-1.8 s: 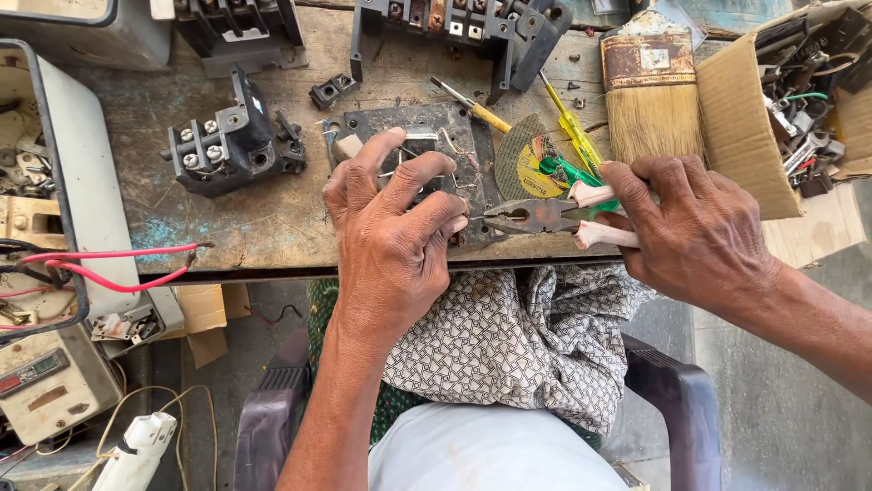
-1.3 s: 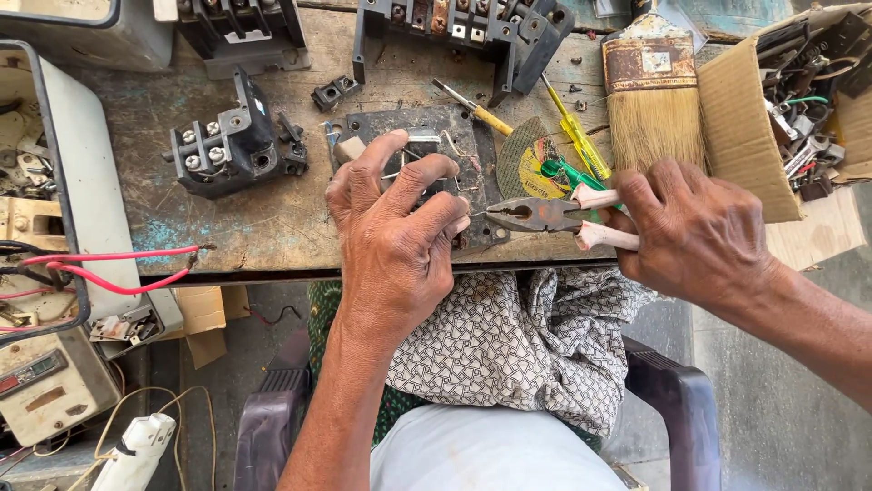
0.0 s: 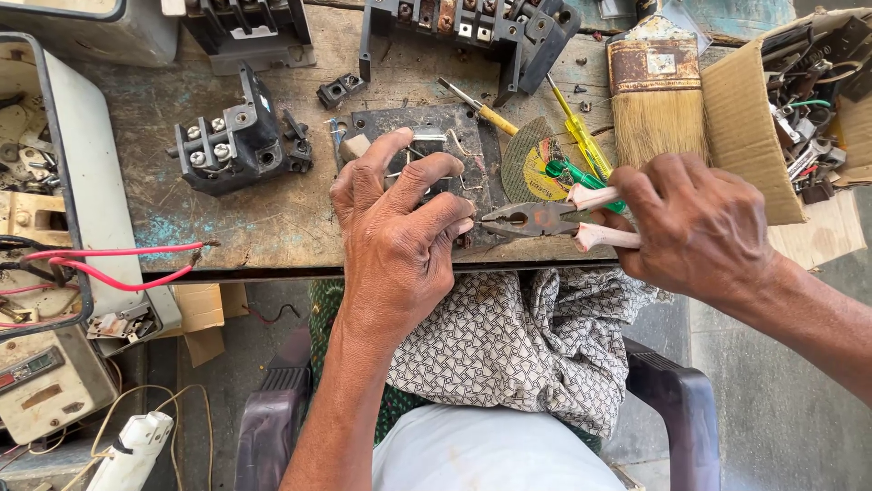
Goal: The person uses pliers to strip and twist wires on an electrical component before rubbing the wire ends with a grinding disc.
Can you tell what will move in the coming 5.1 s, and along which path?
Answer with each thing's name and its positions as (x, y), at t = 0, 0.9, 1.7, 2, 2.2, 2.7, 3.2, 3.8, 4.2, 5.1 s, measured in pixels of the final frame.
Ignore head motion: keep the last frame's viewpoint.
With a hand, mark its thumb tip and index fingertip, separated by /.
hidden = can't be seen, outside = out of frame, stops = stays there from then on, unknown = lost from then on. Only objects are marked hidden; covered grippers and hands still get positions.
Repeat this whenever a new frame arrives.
pliers with pink handles: (564, 220) (605, 196) (539, 201) (534, 199) (542, 193) (545, 175) (511, 148) (475, 95) (456, 82) (434, 25)
dark base plate with wired component: (420, 179) (420, 185) (418, 177) (421, 175) (421, 173) (415, 186) (402, 213) (394, 228) (392, 232) (411, 192)
left hand: (464, 224)/(468, 218) (382, 250)/(377, 142) (365, 181)/(390, 143) (385, 138)/(396, 98) (411, 139)/(398, 106) (384, 155)/(358, 119) (366, 242)/(322, 216) (375, 312)/(326, 266) (354, 339)/(324, 285) (463, 351)/(393, 273)
right hand: (605, 229)/(623, 184) (592, 263)/(584, 259) (530, 277)/(515, 231) (520, 274)/(507, 231) (525, 264)/(512, 219) (525, 250)/(514, 200) (505, 230)/(485, 216) (474, 180)/(454, 170) (458, 169)/(448, 160) (442, 119)/(429, 73)

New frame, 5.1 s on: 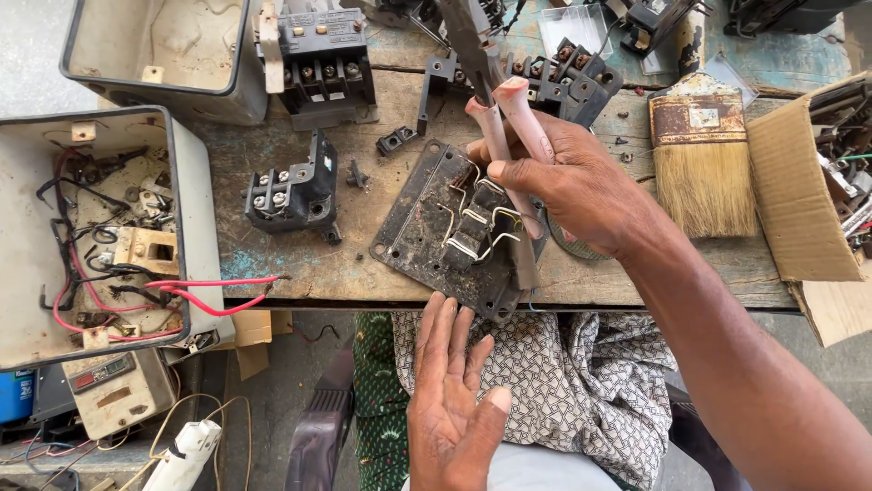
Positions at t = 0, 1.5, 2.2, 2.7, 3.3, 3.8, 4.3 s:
pliers with pink handles: (490, 87) (611, 236) (570, 239) (575, 241) (583, 262) (581, 263) (598, 261)
dark base plate with wired component: (461, 232) (464, 201) stops
left hand: (500, 386)/(439, 305) (498, 227)/(495, 199) (490, 220)/(486, 193) (498, 215)/(494, 190) (498, 218)/(499, 197) stops
right hand: (493, 169)/(483, 126) (625, 289)/(624, 259) (582, 292)/(564, 257) (583, 300)/(571, 251) (593, 315)/(593, 286) (596, 317)/(583, 271) (613, 313)/(615, 265)

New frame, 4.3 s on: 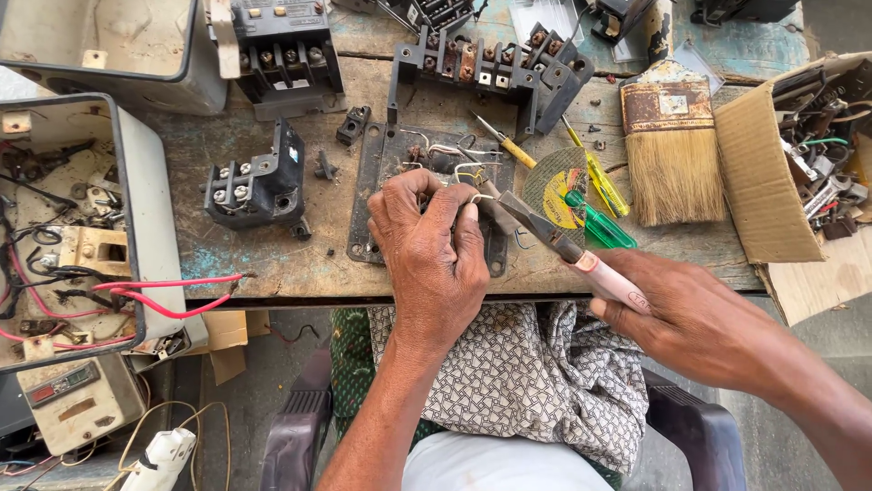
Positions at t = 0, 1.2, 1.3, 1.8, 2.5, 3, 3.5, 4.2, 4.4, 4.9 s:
pliers with pink handles: (574, 254) (574, 226) (574, 225) (575, 223) (575, 221) (576, 222) (581, 221) (580, 223) (580, 224) (587, 225)
right hand: (590, 305)/(590, 257) (626, 271)/(618, 210) (628, 271)/(619, 210) (628, 261)/(623, 202) (619, 255)/(624, 205) (620, 258)/(630, 214) (621, 252)/(640, 236) (629, 260)/(626, 218) (632, 261)/(635, 230) (635, 263)/(623, 211)

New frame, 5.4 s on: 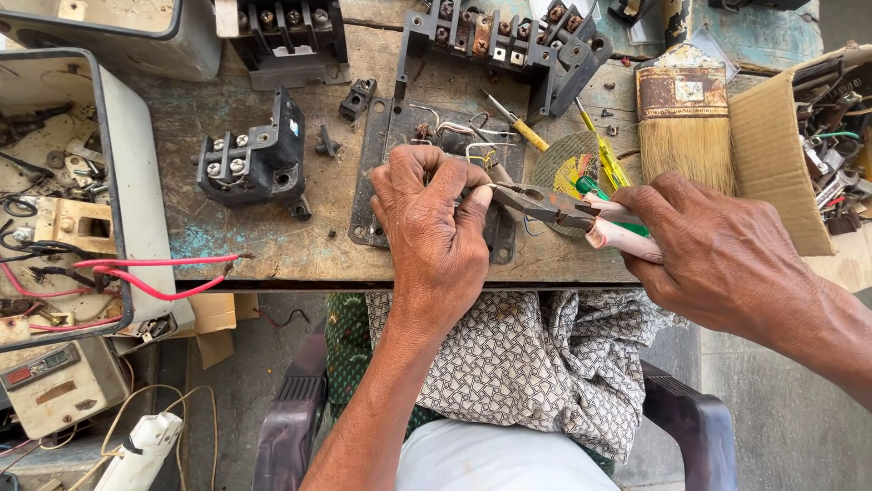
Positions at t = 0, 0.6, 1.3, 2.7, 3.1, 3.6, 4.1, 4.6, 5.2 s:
pliers with pink handles: (583, 217) (585, 243) (587, 240) (585, 247) (614, 233) (590, 230) (590, 245) stops
right hand: (635, 257)/(627, 200) (624, 280)/(598, 284) (629, 277)/(606, 283) (644, 295)/(615, 305) (661, 291)/(667, 242) (644, 280)/(645, 223) (620, 299)/(599, 280) (621, 307)/(592, 295) (624, 299)/(614, 271)

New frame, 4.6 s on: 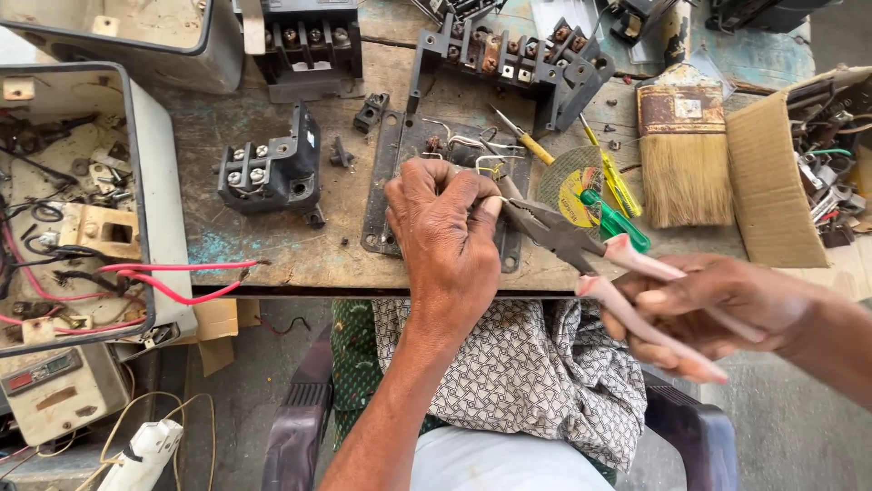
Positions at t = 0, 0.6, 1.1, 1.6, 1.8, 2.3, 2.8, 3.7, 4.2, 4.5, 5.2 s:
pliers with pink handles: (591, 259) (594, 255) (598, 227) (620, 251) (610, 242) (594, 236) (594, 257) (592, 257) (586, 260) (622, 236) (595, 252)
right hand: (627, 316)/(597, 304) (629, 308)/(618, 281) (647, 279)/(652, 236) (646, 313)/(634, 286) (640, 285)/(647, 238) (639, 284)/(641, 229) (638, 306)/(615, 316) (631, 305)/(607, 305) (628, 315)/(610, 314) (637, 300)/(636, 274) (634, 307)/(630, 261)

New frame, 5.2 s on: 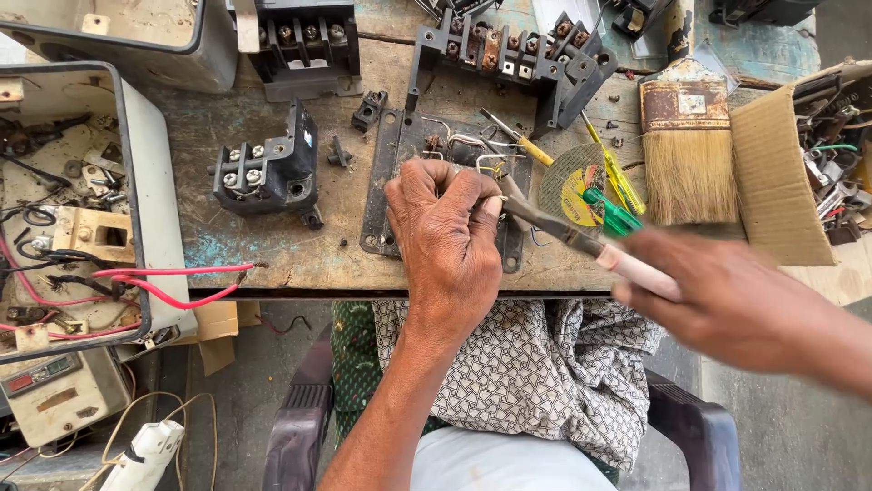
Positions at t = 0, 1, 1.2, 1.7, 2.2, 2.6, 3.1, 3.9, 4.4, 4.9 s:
pliers with pink handles: (594, 248) (595, 256) (613, 241) (606, 234) (585, 266) (595, 223) (634, 238) (657, 159) (649, 155) (649, 155)
right hand: (634, 304)/(629, 257) (632, 311)/(630, 271) (662, 288)/(665, 234) (663, 281)/(672, 214) (626, 313)/(608, 322) (658, 270)/(676, 236) (672, 300)/(647, 282) (643, 216)/(663, 170) (512, 211)/(512, 189) (500, 208)/(518, 205)

